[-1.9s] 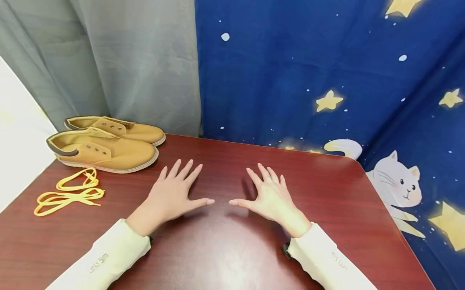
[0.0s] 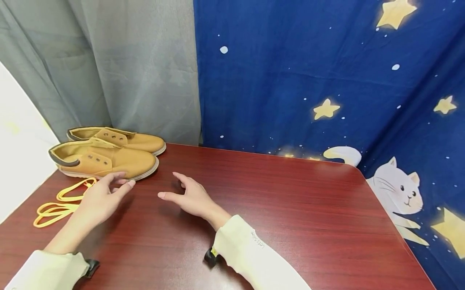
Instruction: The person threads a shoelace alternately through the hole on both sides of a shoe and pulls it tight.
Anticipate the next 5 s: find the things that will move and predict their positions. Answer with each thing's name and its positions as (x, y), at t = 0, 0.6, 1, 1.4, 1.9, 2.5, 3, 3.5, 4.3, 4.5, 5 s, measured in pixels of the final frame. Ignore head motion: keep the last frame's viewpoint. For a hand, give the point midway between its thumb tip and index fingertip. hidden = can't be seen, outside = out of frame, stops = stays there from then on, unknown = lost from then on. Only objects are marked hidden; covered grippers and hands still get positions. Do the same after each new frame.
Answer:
tan leather shoe: (105, 162) (105, 162) (105, 162) (105, 162) (106, 162) (104, 163) (105, 163) (114, 164) (142, 166) (156, 168) (186, 176)
left hand: (125, 177) (100, 175) (77, 170) (53, 162) (42, 151) (47, 150) (49, 149) (67, 150) (92, 147) (109, 149) (142, 158)
right hand: (161, 183) (151, 178) (152, 176) (151, 175) (145, 171) (141, 168) (141, 167) (148, 169) (179, 170) (193, 172) (218, 179)

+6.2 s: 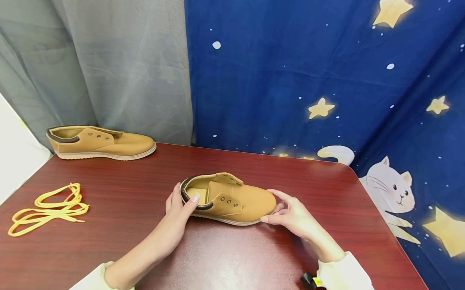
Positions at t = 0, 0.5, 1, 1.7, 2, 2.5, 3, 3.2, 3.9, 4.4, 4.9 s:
tan leather shoe: (228, 201) (238, 211) stops
yellow shoelace: (61, 196) (61, 196) (61, 196) (61, 196) (61, 196) (69, 194) (76, 192) (79, 193) (92, 182) (133, 200) (163, 238)
left hand: (184, 186) (198, 207) (195, 207) (170, 195) (127, 182) (75, 187) (71, 195) (75, 195) (92, 177) (134, 192) (171, 228)
right hand: (260, 205) (266, 217) stops

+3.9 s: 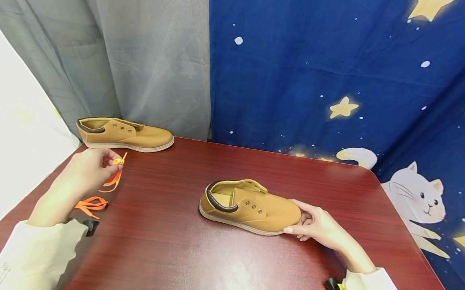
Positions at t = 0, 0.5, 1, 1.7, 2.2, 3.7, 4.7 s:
yellow shoelace: (116, 172) (152, 190) (180, 229) (202, 244) (208, 243) (251, 245) (248, 247)
left hand: (115, 167) (153, 183) (186, 220) (206, 234) (211, 230) (254, 231) (253, 230)
right hand: (281, 216) (281, 215) (281, 215) (284, 214) (277, 206) (258, 215) (258, 219)

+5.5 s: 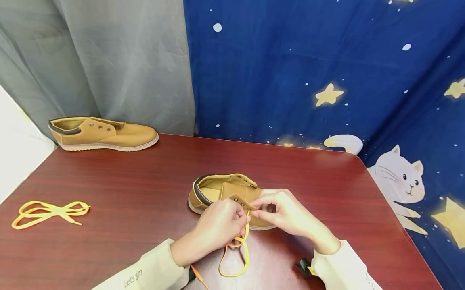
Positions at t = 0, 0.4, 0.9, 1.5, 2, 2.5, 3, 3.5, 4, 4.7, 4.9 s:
yellow shoelace: (236, 244) (235, 243) (235, 241) (229, 237) (229, 234) (230, 232) (230, 231) (232, 230) (245, 229) (245, 233) (238, 233)
left hand: (240, 224) (239, 220) (239, 216) (236, 201) (234, 211) stops
right hand: (247, 214) (247, 213) (245, 207) (245, 209) (245, 203) (243, 206) (243, 207) (245, 200) (259, 182) (272, 154) (271, 155)

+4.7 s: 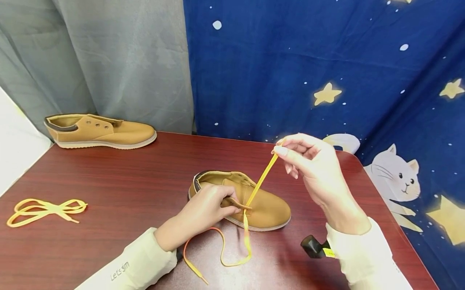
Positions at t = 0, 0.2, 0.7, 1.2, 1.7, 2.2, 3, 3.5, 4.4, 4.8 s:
left hand: (233, 210) (234, 210) (234, 209) (236, 206) (248, 178) (251, 182) stops
right hand: (273, 150) (272, 152) (248, 187) (243, 191) stops

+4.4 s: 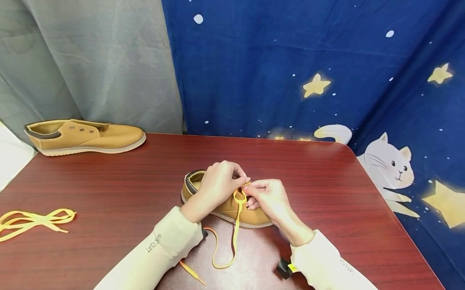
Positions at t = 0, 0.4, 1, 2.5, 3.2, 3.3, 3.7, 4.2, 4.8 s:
yellow shoelace: (235, 230) (236, 230) (235, 231) (236, 230) (236, 226) (236, 226) (236, 220) (237, 218) (238, 207)
left hand: (242, 181) (243, 181) (243, 175) (245, 164) (247, 139) (247, 137) (245, 120) (243, 109) (239, 90)

